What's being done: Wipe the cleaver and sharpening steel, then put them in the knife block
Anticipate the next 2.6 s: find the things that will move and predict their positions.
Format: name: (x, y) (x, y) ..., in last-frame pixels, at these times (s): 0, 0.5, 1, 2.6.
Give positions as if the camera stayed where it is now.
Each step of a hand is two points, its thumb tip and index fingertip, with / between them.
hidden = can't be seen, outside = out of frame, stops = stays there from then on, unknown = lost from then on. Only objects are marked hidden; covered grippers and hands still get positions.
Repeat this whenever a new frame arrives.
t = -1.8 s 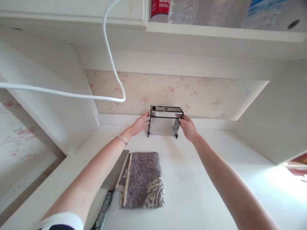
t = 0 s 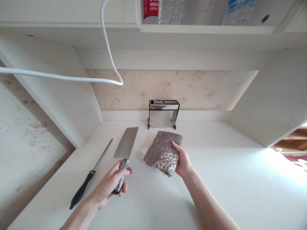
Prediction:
gray-brown patterned cloth: (163, 152) (174, 141) hidden (201, 143)
cleaver with black handle: (124, 153) (152, 146) (155, 147) (161, 155)
left hand: (130, 168)/(129, 168) (158, 167)/(154, 165) (157, 172)/(156, 167) (146, 171)/(148, 167)
right hand: (172, 143)/(164, 144) (180, 147)/(170, 141) unknown

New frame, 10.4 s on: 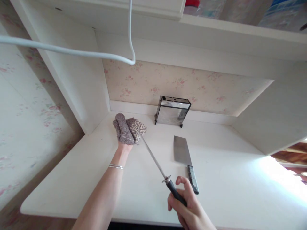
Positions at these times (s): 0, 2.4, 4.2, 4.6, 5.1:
gray-brown patterned cloth: hidden (143, 134) (171, 156) (210, 159) (215, 166)
sharpening steel with black handle: (166, 179) (149, 158) (169, 161) stops
right hand: (171, 193)/(171, 185) (151, 168)/(151, 170) (189, 152)/(186, 147) (218, 165)/(225, 162) (236, 180)/(260, 183)

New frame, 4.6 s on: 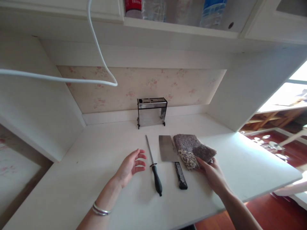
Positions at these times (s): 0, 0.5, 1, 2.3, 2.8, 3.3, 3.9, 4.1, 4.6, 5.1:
gray-brown patterned cloth: (192, 151) (198, 156) stops
cleaver with black handle: (171, 157) (171, 157) (171, 157) (173, 147) (182, 100) (171, 82) (171, 84) (173, 84) (166, 87) (163, 97)
left hand: (140, 150)/(145, 152) (140, 156)/(142, 159) (143, 163)/(140, 172) (144, 165)/(144, 173) stops
right hand: (198, 154)/(204, 149) (215, 164)/(233, 160) (154, 195)/(152, 196) (178, 156)/(175, 151) (189, 94)/(190, 93) (182, 71)/(182, 72) (180, 73)/(181, 74) (182, 74)/(184, 76) (171, 75)/(173, 77) (159, 96)/(161, 96)

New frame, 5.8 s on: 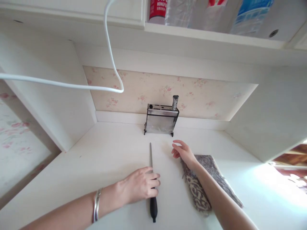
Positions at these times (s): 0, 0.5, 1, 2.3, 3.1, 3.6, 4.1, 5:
black and steel knife block: (162, 120) (162, 120) (162, 120) (162, 120) (162, 120) (161, 119) (178, 120) (195, 129)
sharpening steel with black handle: (152, 179) (159, 101) (158, 82) (164, 102) (163, 104) (200, 114) stops
left hand: (153, 189)/(153, 196) (163, 96)/(158, 94) (159, 73)/(153, 74) (168, 101)/(164, 102) (166, 102)/(162, 98) (147, 110)/(148, 110) (166, 112)/(165, 109) (172, 140)/(172, 138)
right hand: (173, 144)/(173, 142) (179, 145)/(177, 146) (177, 146)/(175, 147) (176, 146)/(174, 148) (175, 147)/(173, 148) (175, 112)/(176, 111) (199, 108)/(193, 112) (194, 160)/(195, 150)

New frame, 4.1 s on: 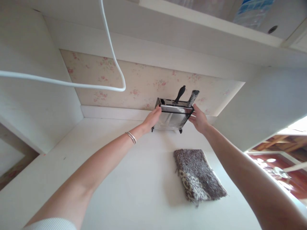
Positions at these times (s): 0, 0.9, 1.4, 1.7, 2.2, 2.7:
black and steel knife block: (173, 116) (188, 124) stops
gray-brown patterned cloth: (198, 175) (195, 177) (217, 185) (219, 192) stops
left hand: (161, 108)/(160, 105) (167, 136)/(167, 134) (135, 182)/(138, 179) (131, 181)/(135, 173) (133, 182)/(138, 177) (133, 183)/(138, 180)
right hand: (194, 104)/(187, 108) (187, 155)/(188, 145) (204, 171)/(204, 161) (156, 170)/(154, 171) (130, 176)/(129, 191) (129, 178)/(129, 193)

